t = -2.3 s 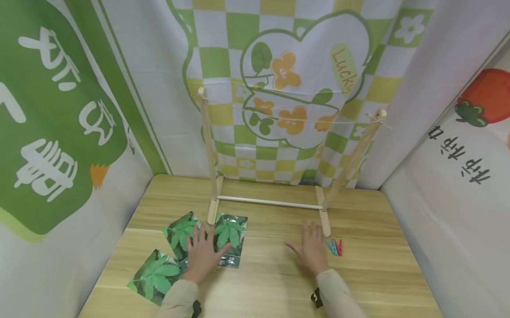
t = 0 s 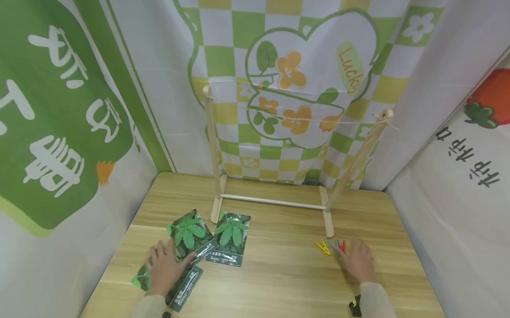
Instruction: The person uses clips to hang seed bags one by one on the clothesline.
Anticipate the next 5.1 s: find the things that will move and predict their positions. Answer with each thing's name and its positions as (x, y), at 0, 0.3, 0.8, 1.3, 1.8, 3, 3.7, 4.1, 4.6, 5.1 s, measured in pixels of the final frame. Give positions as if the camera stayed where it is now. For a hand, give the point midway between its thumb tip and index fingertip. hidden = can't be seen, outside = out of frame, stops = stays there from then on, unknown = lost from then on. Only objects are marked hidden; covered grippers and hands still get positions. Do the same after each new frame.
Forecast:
green seed bag: (167, 279) (167, 279) (167, 279) (167, 279) (170, 278) (169, 270) (167, 264) stops
left hand: (177, 244) (174, 247) (170, 250) (169, 253) (163, 252) (152, 253) (156, 253) (158, 253) (149, 249) (145, 251)
right hand: (336, 239) (341, 245) (341, 249) (341, 246) (338, 244) (332, 240) (329, 238) stops

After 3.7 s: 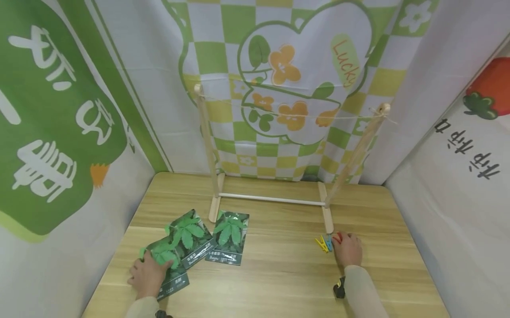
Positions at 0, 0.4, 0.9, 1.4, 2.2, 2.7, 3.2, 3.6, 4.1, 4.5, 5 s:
green seed bag: (165, 266) (164, 266) (164, 265) (165, 268) (162, 269) (159, 266) (163, 260) (165, 257) (170, 252) (171, 248) (174, 244)
red clip: (338, 238) (338, 237) (338, 237) (340, 236) (345, 235) (345, 234) (345, 233) (346, 230) (345, 226) (343, 222) (342, 216)
left hand: (155, 254) (156, 254) (148, 250) (143, 252) (139, 252) (135, 250) (139, 247) (143, 243) (147, 238) (148, 235) (151, 230)
right hand: (328, 234) (327, 234) (327, 234) (327, 234) (331, 233) (331, 233) (331, 230) (330, 227) (329, 223) (328, 218) (327, 212)

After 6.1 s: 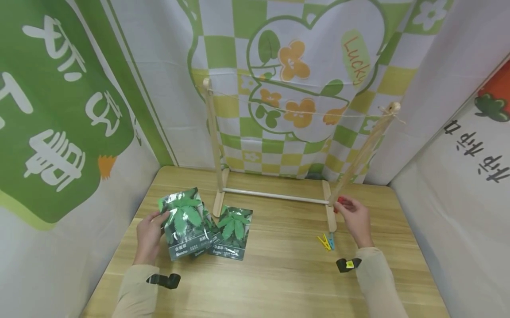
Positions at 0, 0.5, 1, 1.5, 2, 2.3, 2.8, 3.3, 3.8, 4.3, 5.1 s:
green seed bag: (184, 223) (187, 218) (191, 214) (194, 209) (197, 204) (199, 201) (200, 195) (203, 185) (208, 179) (211, 171) (222, 155)
red clip: (340, 203) (338, 198) (335, 194) (333, 189) (332, 183) (329, 176) (322, 166) (315, 152) (306, 139) (297, 130) (275, 106)
left hand: (161, 209) (166, 204) (167, 199) (170, 195) (174, 190) (176, 187) (177, 181) (180, 172) (185, 164) (189, 155) (200, 141)
right hand: (328, 198) (327, 194) (325, 189) (324, 185) (322, 179) (319, 172) (314, 162) (306, 151) (297, 140) (290, 128) (269, 105)

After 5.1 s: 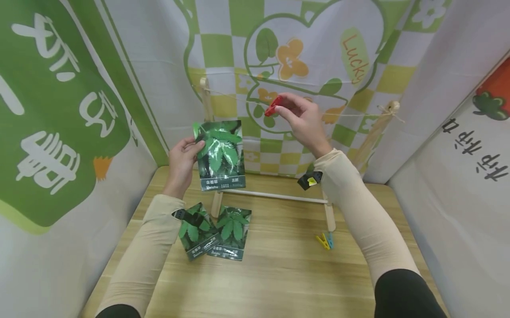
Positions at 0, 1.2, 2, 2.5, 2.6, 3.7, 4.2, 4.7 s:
green seed bag: (220, 155) (233, 141) (234, 138) (234, 136) stops
red clip: (273, 106) (237, 99) (237, 105) stops
left hand: (197, 141) (211, 127) (212, 126) (210, 126) (209, 126) (203, 123) (205, 127) (205, 137)
right hand: (268, 104) (228, 91) (229, 97) (231, 97) (231, 97) (249, 96) (257, 111) (272, 130)

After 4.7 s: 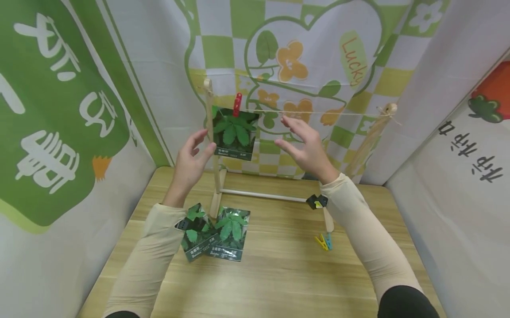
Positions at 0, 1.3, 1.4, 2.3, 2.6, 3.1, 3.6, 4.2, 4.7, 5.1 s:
left hand: (206, 137) (209, 164) (207, 167) (206, 186) (206, 192) (201, 200) (196, 206) (190, 213) (185, 219) (185, 223)
right hand: (272, 131) (288, 172) (289, 174) (296, 193) (299, 198) (305, 206) (310, 213) (319, 224) (321, 230) (319, 232)

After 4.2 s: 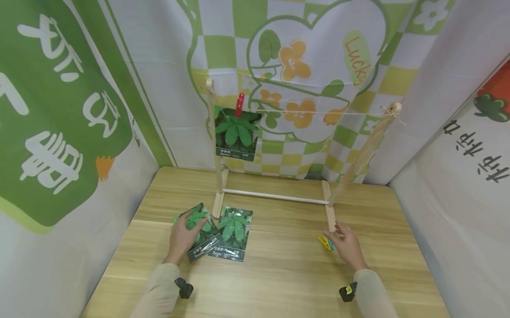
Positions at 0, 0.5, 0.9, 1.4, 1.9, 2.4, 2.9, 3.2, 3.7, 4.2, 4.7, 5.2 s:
blue clip: (332, 245) (332, 245) (334, 237) (336, 237) stops
left hand: (192, 213) (188, 219) (188, 223) (186, 229) (183, 226) (184, 222) (182, 221) (177, 222) (176, 225) (177, 225) (176, 224) (179, 220)
right hand: (322, 224) (324, 230) (322, 232) (325, 237) (331, 236) (327, 238) (326, 240) (326, 239) (325, 239) (325, 238) (328, 234) (326, 230)

